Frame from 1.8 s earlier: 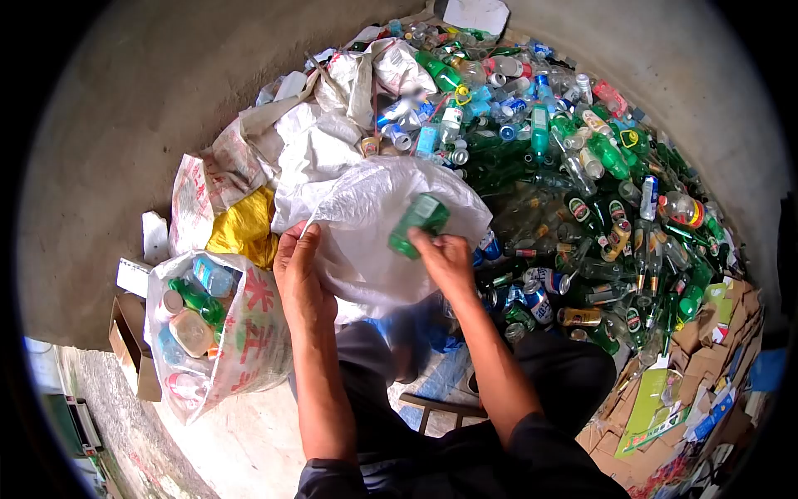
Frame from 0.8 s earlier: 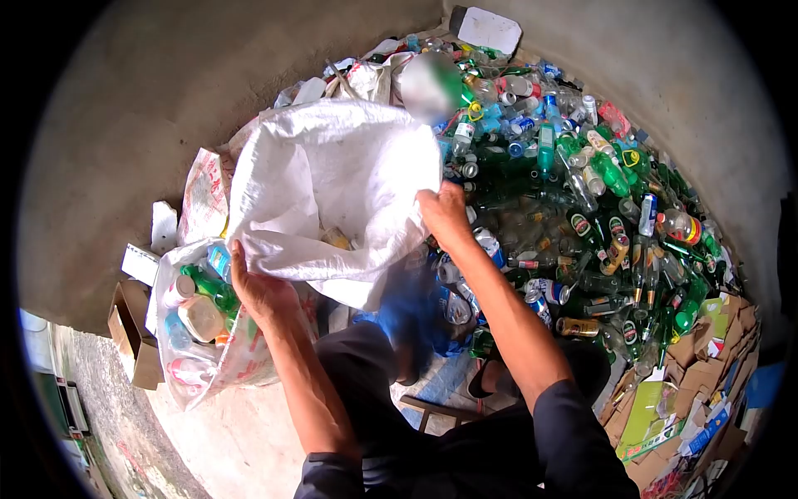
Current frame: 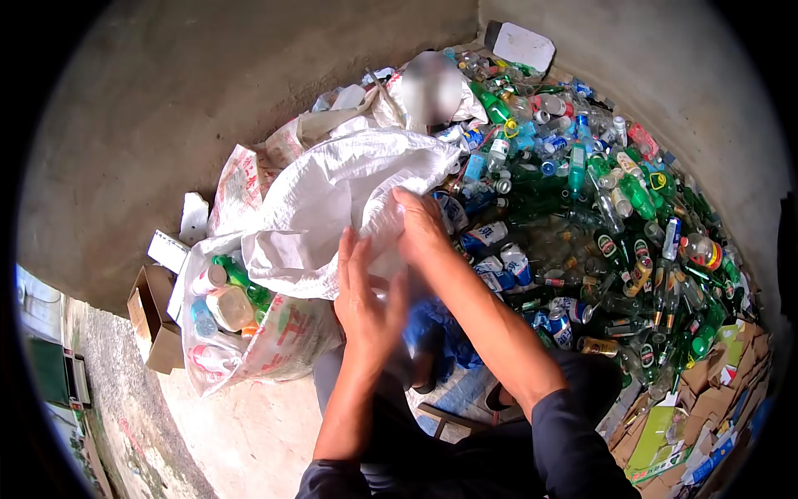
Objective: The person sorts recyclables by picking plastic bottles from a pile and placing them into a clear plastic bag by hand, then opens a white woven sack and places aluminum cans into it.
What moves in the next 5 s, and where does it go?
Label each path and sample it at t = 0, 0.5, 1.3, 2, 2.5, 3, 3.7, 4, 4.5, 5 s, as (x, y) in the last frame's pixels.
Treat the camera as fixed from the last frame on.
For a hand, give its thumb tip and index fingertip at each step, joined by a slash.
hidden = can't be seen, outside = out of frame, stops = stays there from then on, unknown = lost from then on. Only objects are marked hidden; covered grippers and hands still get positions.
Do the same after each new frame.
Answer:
white woven sack: (343, 212) (346, 222) (389, 196) (373, 199) (348, 215) (328, 218) (351, 188) (346, 198) (374, 186) (392, 187)
blue and white beer can: hidden (445, 274) (443, 275) (461, 301) (508, 184) (363, 222) (341, 213) hidden hidden hidden
left hand: (389, 273)/(363, 240) (351, 248)/(328, 232) (362, 228)/(336, 217) (357, 228)/(344, 218) (346, 235)/(345, 230) (356, 248)/(354, 244) (342, 238)/(335, 232) (331, 234)/(316, 223) (324, 198)/(324, 193) (342, 211)/(346, 210)
right hand: (396, 186)/(392, 186) (462, 273)/(458, 273) (446, 269)/(450, 246) (457, 303)/(470, 287) (531, 216)/(542, 204) (374, 220)/(388, 191) (362, 204)/(358, 184) (483, 180)/(479, 170) (482, 308)/(483, 288) (479, 300)/(474, 281)

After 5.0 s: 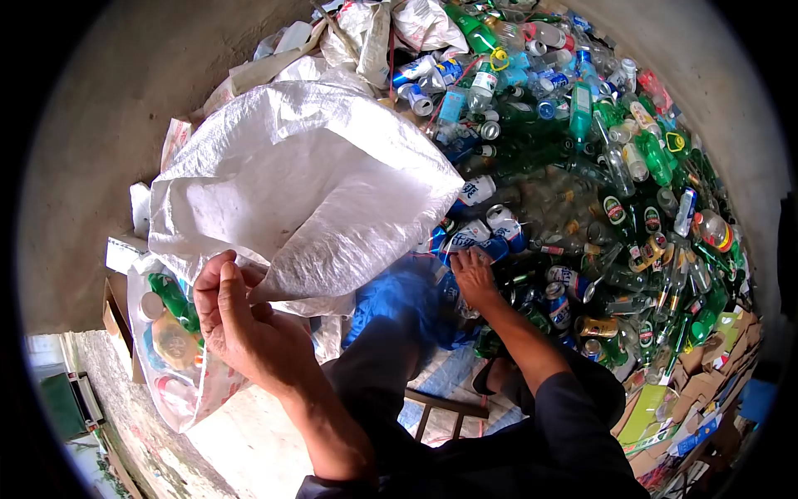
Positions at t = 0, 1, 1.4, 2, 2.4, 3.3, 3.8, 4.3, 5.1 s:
white woven sack: (299, 193) (244, 230) (247, 236) (295, 223) (313, 210) (231, 233) (266, 221) (232, 217) (268, 188)
blue and white beer can: (481, 253) (541, 154) (244, 252) hidden hidden hidden hidden hidden hidden
blue and white beer can: (450, 288) (450, 288) (450, 288) (450, 288) (453, 293) (314, 176) (242, 282) hidden hidden
left hand: (218, 268)/(226, 258) (210, 284)/(219, 281) (208, 288)/(215, 285) (200, 279)/(207, 269) (208, 278)/(220, 261) (212, 282)/(219, 277) (207, 283)/(215, 278) (197, 285)/(202, 280) (210, 289)/(206, 266)
right hand: (463, 279)/(455, 256) (612, 240)/(643, 184) (323, 278)/(340, 216) (474, 300)/(482, 285) (464, 304)/(469, 294) (357, 236)/(363, 206) (431, 239)/(450, 212) (359, 107)/(349, 97) (442, 254)/(437, 237)

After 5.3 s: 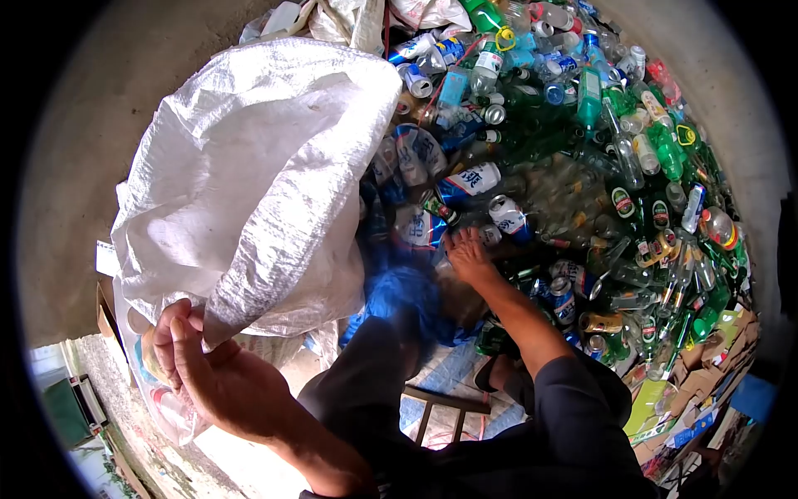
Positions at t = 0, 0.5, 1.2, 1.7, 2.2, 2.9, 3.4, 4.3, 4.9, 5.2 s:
white woven sack: (256, 193) (228, 213) (170, 270) (213, 239) (265, 205) (299, 187) (272, 197) (176, 256) (192, 250) (222, 234)
blue and white beer can: (478, 237) (468, 247) (197, 122) (220, 309) hidden hidden hidden hidden hidden hidden
blue and white beer can: (509, 217) (509, 217) (509, 217) (509, 217) (487, 239) (479, 244) (475, 246) (239, 249) (203, 273) (203, 273)
left hand: (189, 332)/(182, 302) (179, 322)/(191, 307) (190, 331)/(207, 321) (181, 326)/(197, 317) (184, 321)/(207, 307) (196, 324)/(215, 308) (196, 316)/(220, 309) (193, 348)/(213, 344) (165, 348)/(174, 336) (171, 344)/(182, 331)
right hand: (454, 251)/(450, 237) (469, 263)/(470, 258) (212, 190)/(226, 132) (502, 211)/(502, 199) (488, 255)/(496, 234) (501, 251)/(505, 233) (486, 264)/(503, 245) (291, 261)/(282, 180) (322, 187)/(314, 150) (467, 224)/(468, 219)

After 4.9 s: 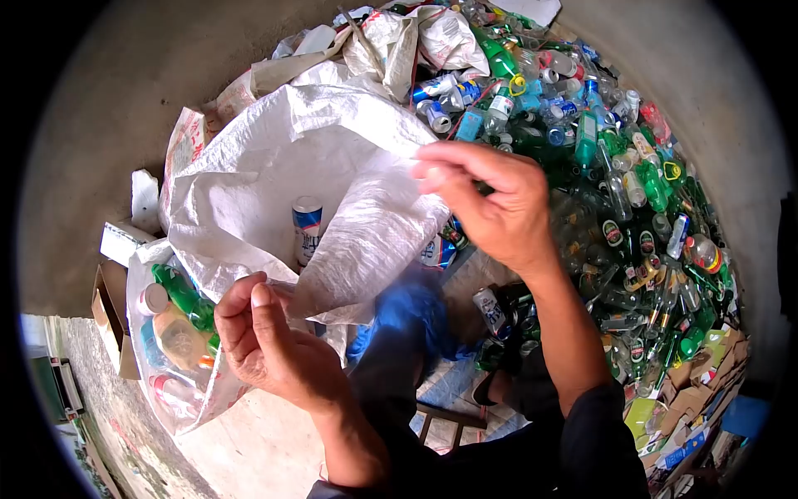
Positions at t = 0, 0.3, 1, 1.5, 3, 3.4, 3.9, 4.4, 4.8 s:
white woven sack: (302, 206) (327, 200) (353, 204) (362, 198) (334, 204) (361, 194) (367, 198) (375, 187) (344, 193)
blue and white beer can: (436, 252) (436, 252) (442, 255) (444, 267) (306, 243) stops
crushed green can: (454, 231) (454, 231) (454, 231) (454, 231) (454, 231) (454, 231) (465, 234) (468, 272) (554, 195)
left hand: (247, 290)/(256, 283) (253, 288)/(263, 280) (266, 297)/(259, 274) (271, 284)/(284, 280) (263, 282)/(275, 273) (268, 276)/(286, 273) (271, 279)/(279, 270) (299, 262)/(306, 261) (309, 268)/(322, 270)
right hand: (431, 175)/(424, 151) (479, 243)/(479, 240) (441, 257)/(449, 268) (450, 273)/(455, 281) (515, 234)/(511, 229) (474, 263)/(479, 256) (457, 248)/(462, 235) (461, 287)/(464, 287) (541, 219)/(533, 214)

